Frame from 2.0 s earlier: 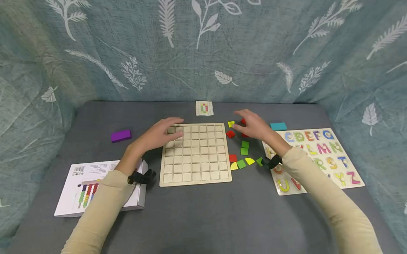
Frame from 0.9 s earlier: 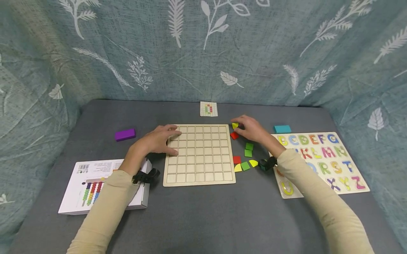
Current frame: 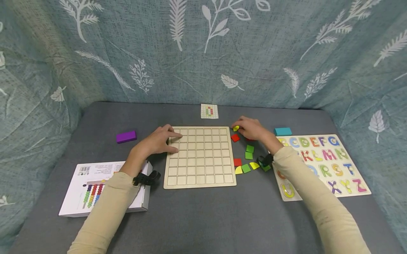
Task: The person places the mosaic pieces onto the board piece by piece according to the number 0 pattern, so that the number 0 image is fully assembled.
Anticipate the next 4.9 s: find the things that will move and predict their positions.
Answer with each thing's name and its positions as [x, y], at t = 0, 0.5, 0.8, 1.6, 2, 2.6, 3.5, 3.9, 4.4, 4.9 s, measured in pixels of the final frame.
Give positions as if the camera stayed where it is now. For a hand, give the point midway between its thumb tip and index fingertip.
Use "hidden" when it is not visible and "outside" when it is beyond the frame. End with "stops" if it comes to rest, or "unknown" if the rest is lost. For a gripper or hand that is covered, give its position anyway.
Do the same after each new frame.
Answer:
yellow quarter-circle tile: [236, 128] [236, 127] [235, 125] [229, 120] [204, 128] [191, 136] [192, 139] stops
right hand: [225, 129] [225, 129] [225, 127] [217, 121] [195, 129] [182, 137] [184, 140] [182, 141] [184, 141] [230, 133]

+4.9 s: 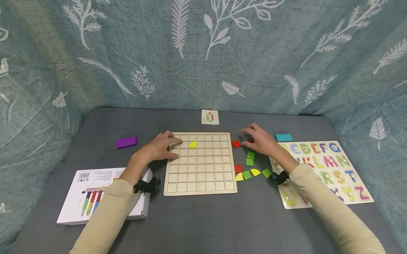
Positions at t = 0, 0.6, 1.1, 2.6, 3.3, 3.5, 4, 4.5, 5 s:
right hand: [231, 138] [246, 137] [244, 140] stops

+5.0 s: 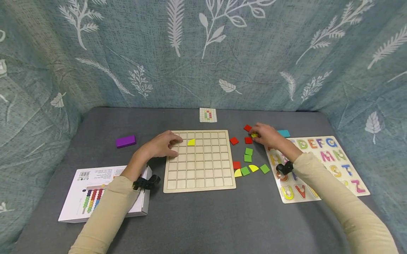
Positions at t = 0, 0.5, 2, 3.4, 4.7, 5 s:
yellow quarter-circle tile: [254, 135] [254, 135] [255, 133] [226, 141] [207, 142] [206, 143]
right hand: [242, 137] [242, 137] [243, 135] [217, 140] [197, 143] [197, 142]

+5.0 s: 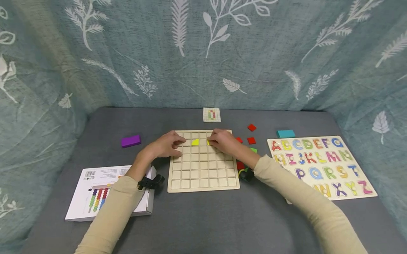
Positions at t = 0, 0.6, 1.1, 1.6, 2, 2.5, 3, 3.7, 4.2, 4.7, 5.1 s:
right hand: [201, 141] [200, 142] [201, 144] [202, 145] [211, 141] [228, 142] [228, 144] [236, 140] [238, 142] stops

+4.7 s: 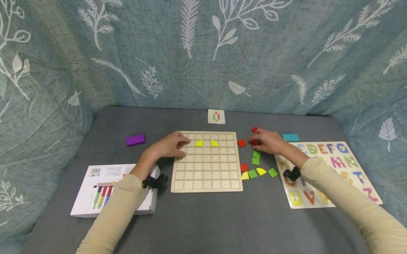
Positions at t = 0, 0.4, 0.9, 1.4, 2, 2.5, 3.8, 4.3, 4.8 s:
red square tile: [255, 143] [255, 142] [255, 143] [255, 143] [255, 143] [254, 143] [245, 140] [212, 139] [207, 141]
right hand: [242, 145] [242, 145] [242, 146] [242, 146] [242, 146] [242, 147] [232, 144] [201, 143] [196, 146]

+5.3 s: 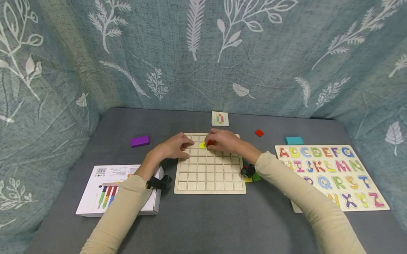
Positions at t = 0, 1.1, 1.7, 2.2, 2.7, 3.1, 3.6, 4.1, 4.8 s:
right hand: [199, 147] [200, 147] [200, 147] [207, 142] [224, 142] [233, 140] [238, 142] stops

